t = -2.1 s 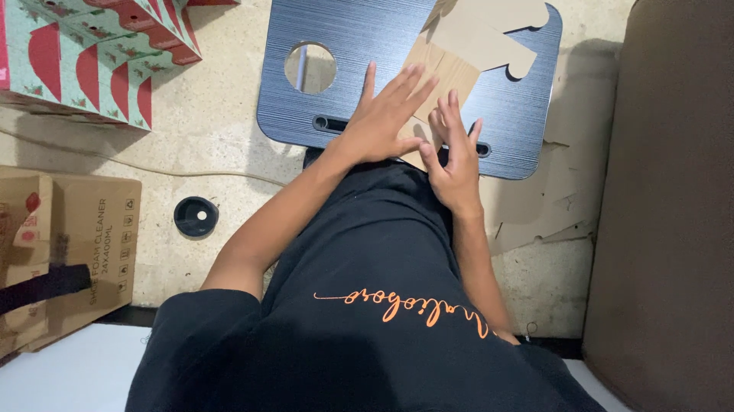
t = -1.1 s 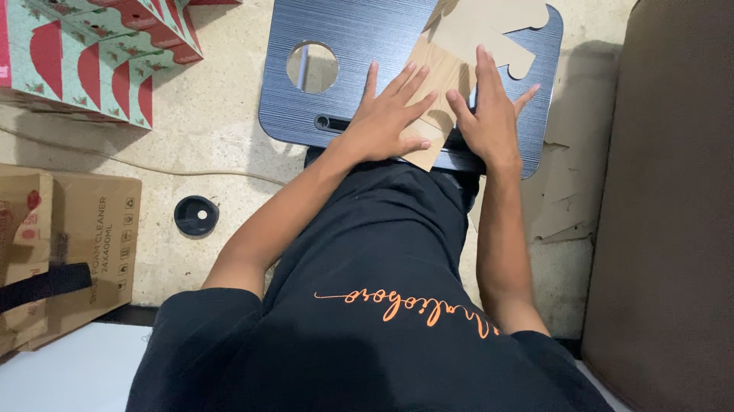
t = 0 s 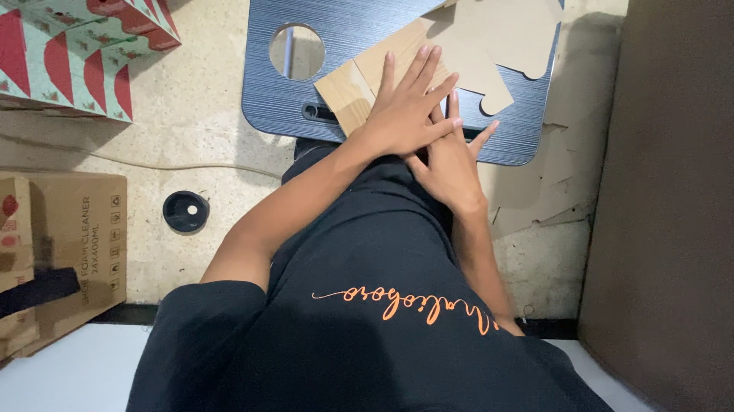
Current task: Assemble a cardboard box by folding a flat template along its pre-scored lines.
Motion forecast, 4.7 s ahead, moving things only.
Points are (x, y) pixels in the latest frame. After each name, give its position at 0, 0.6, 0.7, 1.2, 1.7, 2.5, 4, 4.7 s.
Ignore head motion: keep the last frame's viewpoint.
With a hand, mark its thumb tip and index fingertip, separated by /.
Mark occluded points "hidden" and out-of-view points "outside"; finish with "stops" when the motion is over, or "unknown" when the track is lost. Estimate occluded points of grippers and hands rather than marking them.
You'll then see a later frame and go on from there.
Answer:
brown wood-grain cardboard box: (442, 59) (433, 58) (432, 58) (433, 57) (438, 58) (438, 57) (429, 65) (413, 63)
left hand: (461, 121)/(459, 72) (444, 129)/(454, 79) (444, 131)/(453, 80) (444, 135)/(461, 86) (443, 139)/(454, 92) (435, 141)/(454, 95) (437, 130)/(428, 102) (426, 101)/(408, 101)
right hand: (403, 146)/(417, 98) (441, 155)/(471, 113) (439, 153)/(469, 110) (446, 130)/(467, 86) (445, 118)/(494, 68) (434, 122)/(485, 81) (453, 140)/(499, 98) (458, 140)/(498, 95)

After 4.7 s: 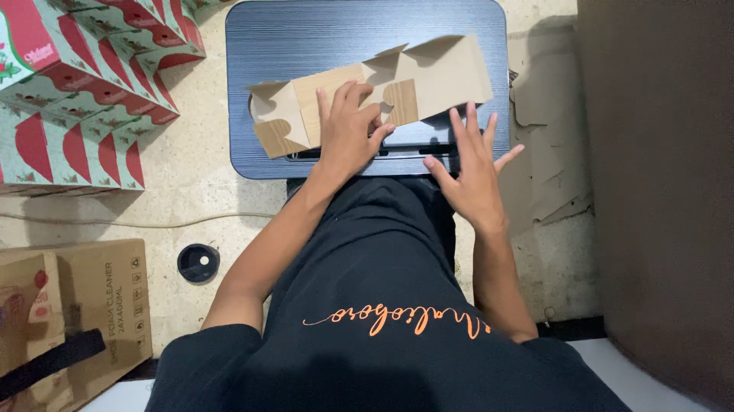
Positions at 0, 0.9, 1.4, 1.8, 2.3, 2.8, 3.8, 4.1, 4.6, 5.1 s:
brown wood-grain cardboard box: (373, 97) (363, 98) (365, 97) (365, 94) (363, 85) (349, 78) (356, 74) (364, 74) (365, 70) (359, 80)
left hand: (392, 127)/(375, 130) (408, 147)/(416, 139) (411, 149)/(422, 125) (411, 147)/(418, 122) (416, 146)/(414, 120) (394, 105)/(433, 59) (449, 130)/(437, 89) (450, 127)/(438, 88) (454, 120)/(444, 86) (374, 160)/(364, 126)
right hand: (423, 157)/(451, 111) (406, 163)/(417, 127) (419, 150)/(430, 121) (436, 126)/(453, 103) (439, 126)/(456, 106) (420, 154)/(430, 137) (459, 96)/(480, 70) (447, 95)/(476, 62) (438, 96)/(469, 70) (431, 139)/(444, 123)

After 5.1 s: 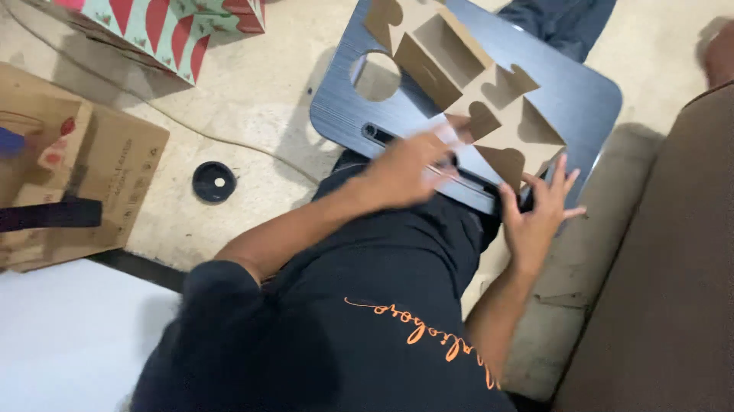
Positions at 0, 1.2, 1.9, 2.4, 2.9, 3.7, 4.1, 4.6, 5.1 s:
brown wood-grain cardboard box: (468, 97) (527, 114) (531, 117) (531, 121) (538, 129) (544, 122) (554, 118) (548, 123) (550, 128)
left hand: (453, 180)/(463, 145) (472, 115)/(469, 116) (475, 124)/(458, 126) (483, 130)/(445, 133) (484, 134)/(456, 138) (477, 140)/(484, 131) (451, 99)/(455, 87) (460, 97)/(453, 91) (477, 134)/(463, 126)
right hand: (504, 185)/(522, 177) (517, 152)/(580, 140) (537, 164)/(580, 154) (538, 164)/(556, 155) (536, 167)/(554, 154) (514, 159)/(522, 143) (533, 162)/(545, 147) (530, 164)/(545, 146) (520, 163)/(523, 148)

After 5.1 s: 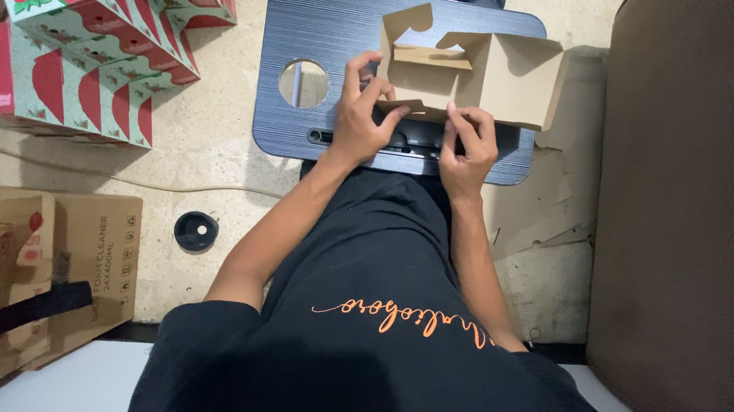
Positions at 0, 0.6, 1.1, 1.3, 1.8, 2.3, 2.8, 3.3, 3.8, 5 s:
brown wood-grain cardboard box: (468, 76) (475, 80) (480, 77) (480, 75) (473, 59) (474, 52) (475, 51) (458, 43) (427, 28) (410, 20)
left hand: (407, 105)/(390, 101) (411, 106)/(408, 100) (410, 107)/(427, 97) (413, 111)/(426, 94) (419, 126)/(435, 118) (395, 99)/(401, 80) (400, 98)/(398, 69) (403, 103)/(411, 78) (410, 122)/(426, 100) (407, 88)/(418, 76)
right hand: (455, 118)/(450, 103) (446, 121)/(439, 116) (447, 121)/(439, 114) (445, 122)/(442, 107) (429, 125)/(444, 100) (430, 125)/(442, 97) (428, 125)/(442, 96) (415, 123)/(442, 83) (432, 106)/(462, 59) (449, 93)/(450, 82)

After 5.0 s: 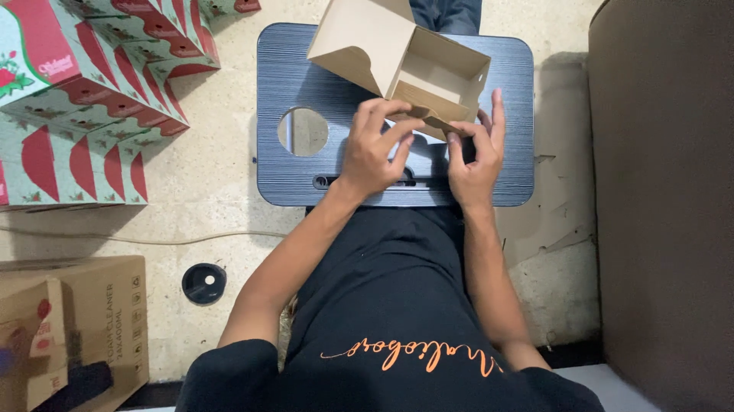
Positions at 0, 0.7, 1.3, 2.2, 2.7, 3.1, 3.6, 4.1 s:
brown wood-grain cardboard box: (407, 69) (416, 79) (402, 87) (401, 86) (404, 107) (400, 116) (393, 117) (398, 108)
left hand: (411, 134)/(422, 122) (408, 134)/(420, 115) (440, 128)/(455, 110) (425, 130)/(412, 131) (430, 152)/(424, 151) (432, 163)/(428, 162) (426, 166)/(422, 154) (430, 168)/(443, 146)
right hand: (451, 131)/(452, 122) (468, 143)/(462, 138) (467, 146)/(461, 143) (471, 142)/(470, 136) (486, 146)/(489, 136) (479, 152)/(482, 135) (468, 159)/(463, 166) (455, 161)/(453, 165)

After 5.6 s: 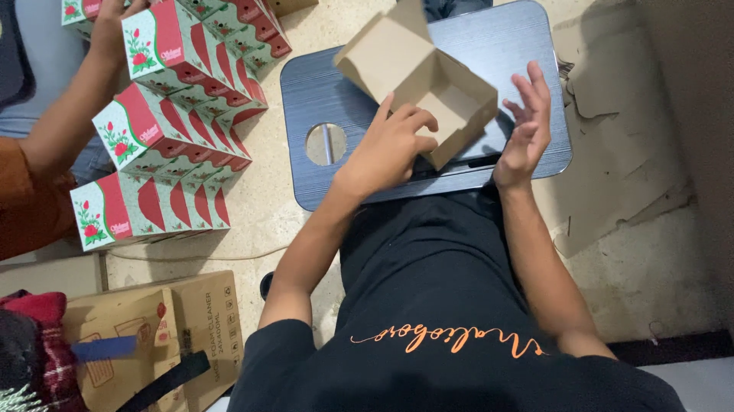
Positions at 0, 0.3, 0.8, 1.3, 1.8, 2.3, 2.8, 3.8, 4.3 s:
brown wood-grain cardboard box: (422, 86) (436, 93) (444, 98) (438, 107) (435, 105) (430, 113) (430, 138) (429, 122) (429, 123)
left hand: (405, 156)/(423, 154) (388, 160)/(395, 170) (391, 165)/(423, 146) (385, 106)/(358, 63) (374, 65)/(368, 40) (373, 86)/(340, 43) (392, 118)/(372, 77) (393, 112)/(399, 97) (387, 103)/(397, 88)
right hand: (534, 130)/(517, 79) (522, 111)/(531, 65) (526, 111)/(542, 56) (495, 121)/(519, 72) (462, 128)/(498, 77) (483, 131)/(495, 96) (464, 146)/(492, 94) (473, 121)/(475, 84) (478, 112)/(476, 88)

